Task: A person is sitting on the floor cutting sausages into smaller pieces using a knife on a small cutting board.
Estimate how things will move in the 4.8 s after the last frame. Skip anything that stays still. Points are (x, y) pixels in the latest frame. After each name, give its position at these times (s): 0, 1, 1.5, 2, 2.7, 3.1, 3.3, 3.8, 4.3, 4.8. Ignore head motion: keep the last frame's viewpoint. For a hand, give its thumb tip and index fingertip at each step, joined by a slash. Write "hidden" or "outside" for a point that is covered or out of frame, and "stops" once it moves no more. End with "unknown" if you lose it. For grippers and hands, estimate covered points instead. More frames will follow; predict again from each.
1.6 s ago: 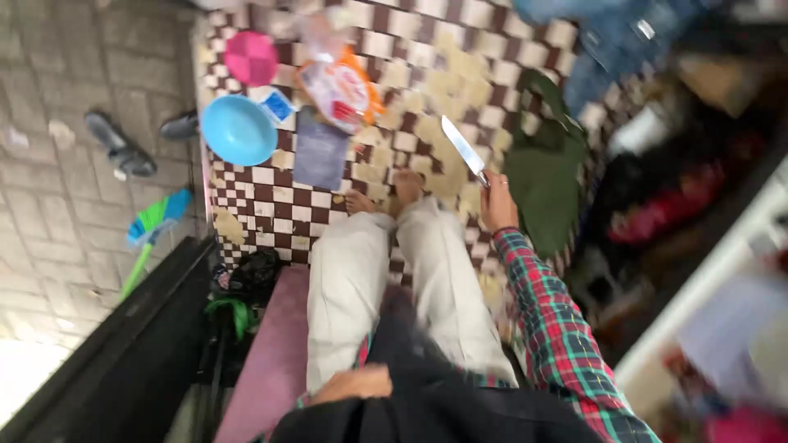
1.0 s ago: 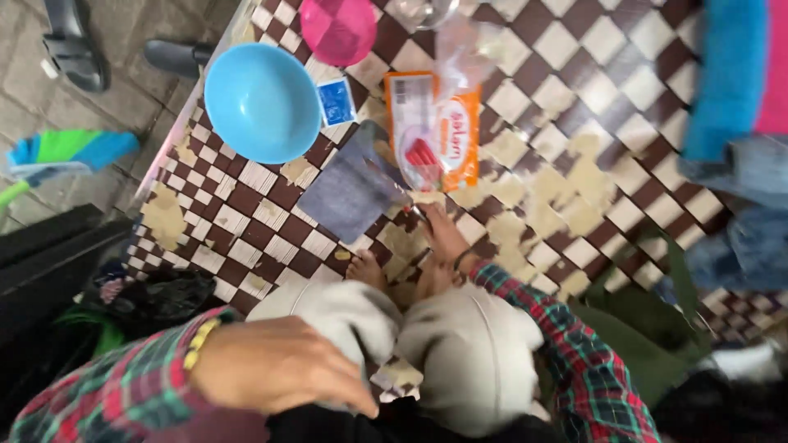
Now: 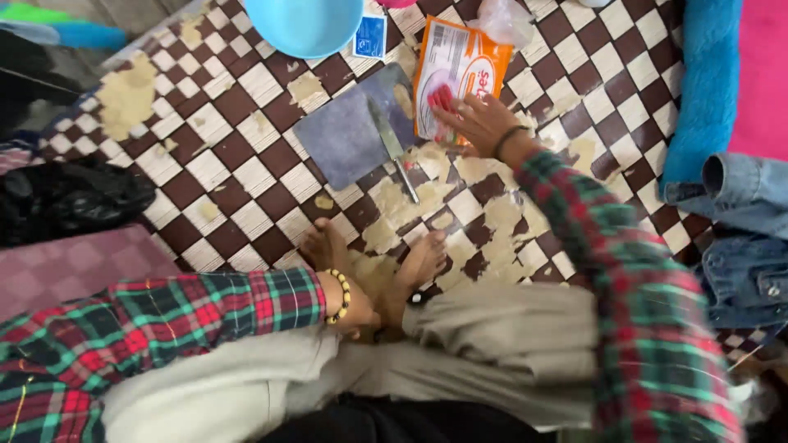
orange sausage package: (461, 81) (448, 82) (461, 89) (454, 112) (450, 139) (452, 148) (454, 146) (464, 116) (455, 109) (455, 109)
bunch of pink sausages: hidden hidden hidden hidden hidden hidden hidden (523, 166) (524, 110) (451, 119)
left hand: (359, 327)/(380, 307) (377, 292)/(399, 269) (366, 288)/(392, 261) (355, 282)/(376, 256) (371, 195)/(379, 188) (419, 107)/(407, 102) (413, 107)/(408, 111) (411, 92)/(409, 91) (392, 136)/(394, 136) (439, 125)/(423, 122)
right hand: (466, 154)/(433, 111) (455, 121)/(458, 115) (440, 127)/(448, 126) (457, 152)/(456, 146) (433, 164)/(444, 141) (452, 183)/(458, 169) (456, 190)/(466, 178) (527, 179)/(538, 174) (527, 135)/(551, 126) (458, 153)/(462, 135)

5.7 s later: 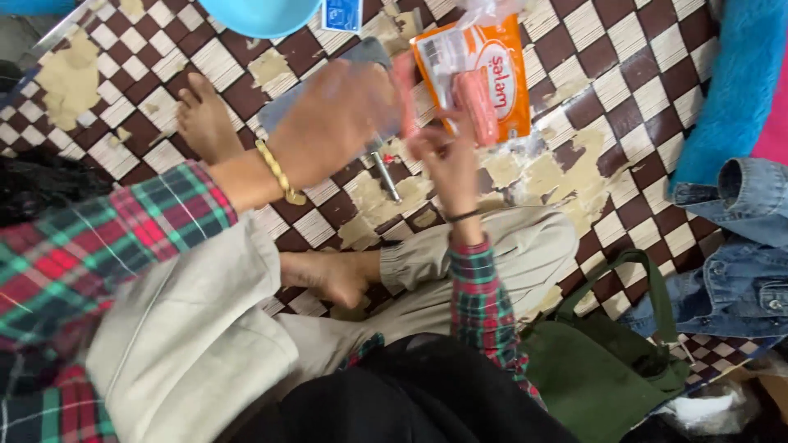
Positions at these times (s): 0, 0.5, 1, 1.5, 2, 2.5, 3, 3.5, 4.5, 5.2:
kitchen knife: (379, 164) (367, 130) (384, 153) (393, 199) (384, 214) (386, 216) (365, 206) (408, 203) (384, 210) (384, 220)
pink sausage: (405, 96) (322, 150) (297, 129) (317, 131) (320, 155) (319, 163) (326, 145) (326, 154) (334, 161) (329, 164)
left hand: (373, 125)/(390, 99) (334, 149)/(331, 138) (285, 112)/(294, 102) (319, 141)/(319, 116) (315, 150)/(323, 144) (316, 156)/(328, 157) (319, 147)/(329, 134) (320, 160)/(333, 143) (308, 160)/(341, 161) (309, 156)/(333, 154)
right hand: (417, 147)/(440, 117) (367, 166)/(400, 142) (415, 189)/(410, 160) (422, 220)/(428, 186) (429, 238)/(420, 208) (432, 243)/(421, 213) (397, 238)/(393, 209) (428, 227)/(421, 200) (422, 240)/(416, 207) (419, 247)/(413, 214)

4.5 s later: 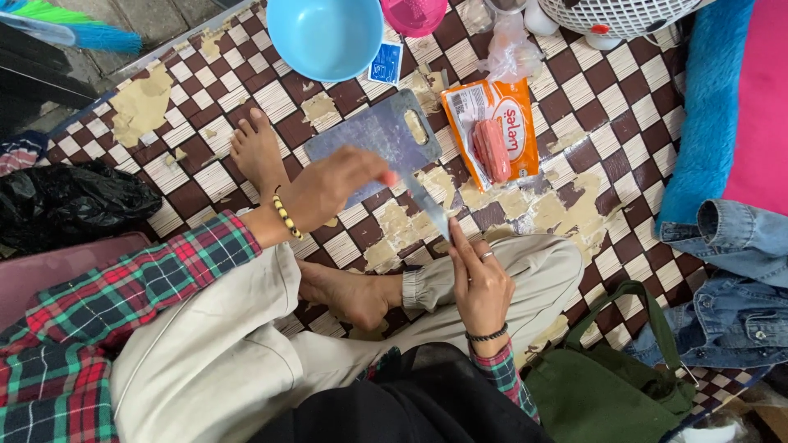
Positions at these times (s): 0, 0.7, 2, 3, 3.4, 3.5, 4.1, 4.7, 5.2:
kitchen knife: (433, 212) (432, 220) (430, 220) (429, 146) (426, 143) (428, 142) (421, 135) (394, 171) (409, 158)
pink sausage: (383, 175) (383, 175) (382, 177) (374, 180) (369, 176) (370, 176) (386, 199) (363, 174) (375, 193)
left hand: (360, 173)/(391, 174) (366, 167)/(387, 166) (362, 175)/(385, 170) (361, 181)/(392, 179) (379, 187)/(390, 189) (382, 190)/(393, 189) (362, 168)/(360, 159) (371, 146)/(372, 125) (383, 171)/(394, 143)
right hand: (454, 249)/(451, 219) (451, 255)/(448, 224) (450, 254)/(446, 227) (404, 200)/(435, 158) (405, 199)/(426, 162) (405, 200)/(425, 164) (402, 193)/(418, 158) (390, 203)/(396, 169) (397, 188)/(412, 159)

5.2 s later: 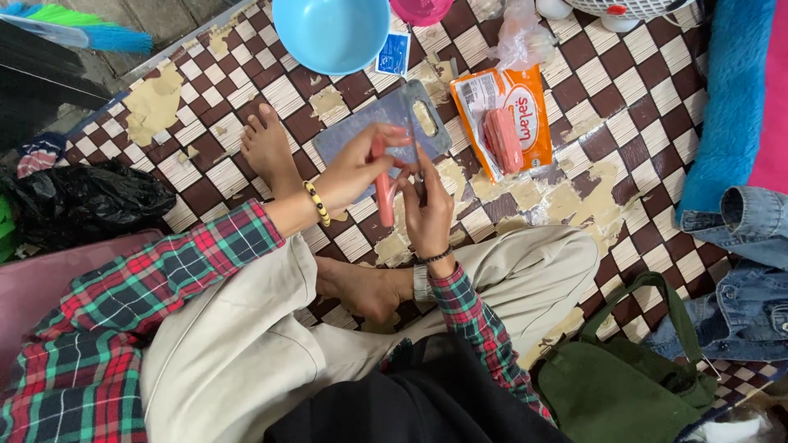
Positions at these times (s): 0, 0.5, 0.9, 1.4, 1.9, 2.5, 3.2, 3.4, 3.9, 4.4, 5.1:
kitchen knife: (415, 145) (434, 101) (475, 75) (525, 54) (448, 137) (506, 153) (522, 135) (522, 136) (548, 139) (469, 195) (453, 196)
pink sausage: (382, 182) (395, 164) (397, 166) (352, 162) (370, 117) (414, 96) (406, 98) stops
pink sausage: hidden hidden hidden hidden hidden hidden hidden hidden (446, 123) (396, 104) (387, 121)
clear sausage casing: hidden hidden (431, 142) (449, 108) (433, 140) (445, 129) stops
left hand: (389, 160)/(400, 131) (403, 198)/(404, 172) (384, 188)/(384, 190) (328, 192)/(326, 192) (354, 140)/(350, 127) (401, 128)/(406, 120) (505, 147)/(496, 145) (497, 147)/(489, 145) (454, 124)/(454, 114) (390, 96)/(400, 98) (382, 112)/(389, 118)
right hand: (404, 177)/(418, 146) (421, 154)/(439, 125) (451, 120)/(477, 90) (494, 93)/(523, 60) (438, 175)/(453, 146) (489, 178)/(515, 160) (495, 161)/(516, 157) (498, 156)/(509, 163) (541, 159)/(554, 151) (484, 226)/(489, 191) (468, 229)/(476, 194)

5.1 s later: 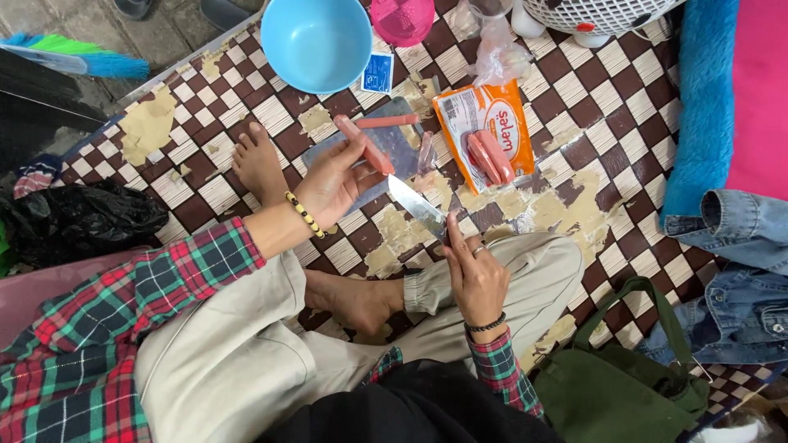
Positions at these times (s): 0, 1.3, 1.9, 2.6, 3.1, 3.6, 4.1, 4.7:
kitchen knife: (428, 214) (417, 207) (419, 207) (423, 161) (405, 167) (441, 141) (426, 152) (396, 181)
pink sausage: (364, 145) (354, 140) (353, 137) (372, 156) (372, 160) (384, 162) (375, 159) (371, 182)
left hand: (359, 136)/(366, 142) (354, 124)/(359, 137) (368, 144)/(368, 144) (376, 154)/(370, 126) (377, 157)/(372, 130) (388, 167)/(391, 126) (382, 150)/(377, 114) (368, 159)/(370, 125)
right hand: (445, 245)/(450, 212) (429, 245)/(438, 211) (427, 237)/(434, 206) (392, 209)/(444, 166) (404, 206)/(425, 168) (406, 199)/(436, 158) (385, 213)/(428, 163) (381, 218)/(398, 176)

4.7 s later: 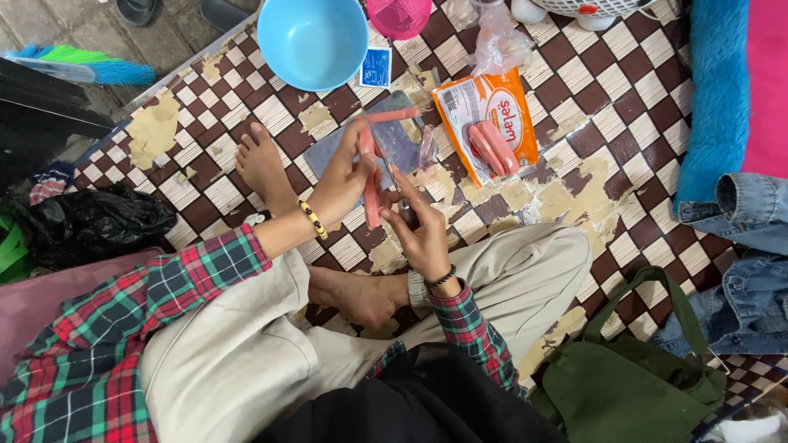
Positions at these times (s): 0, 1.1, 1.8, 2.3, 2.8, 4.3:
kitchen knife: (394, 175) (396, 107) (506, 111) (446, 151) (557, 150) (529, 154)
pink sausage: (369, 176) (380, 188) (359, 184) (391, 118) (381, 109) (381, 109)
clear sausage casing: hidden hidden (468, 140) (427, 182) (442, 197) (442, 197)
left hand: (366, 154)/(367, 119) (386, 194)/(385, 150) (356, 182)/(356, 184) (381, 109)/(384, 98) (423, 127)/(428, 125) (475, 152)/(478, 141)
right hand: (380, 212)/(395, 169) (406, 155)/(414, 124) (488, 129)/(507, 97) (439, 180)/(452, 150) (536, 166)/(556, 149) (551, 160)/(549, 163)

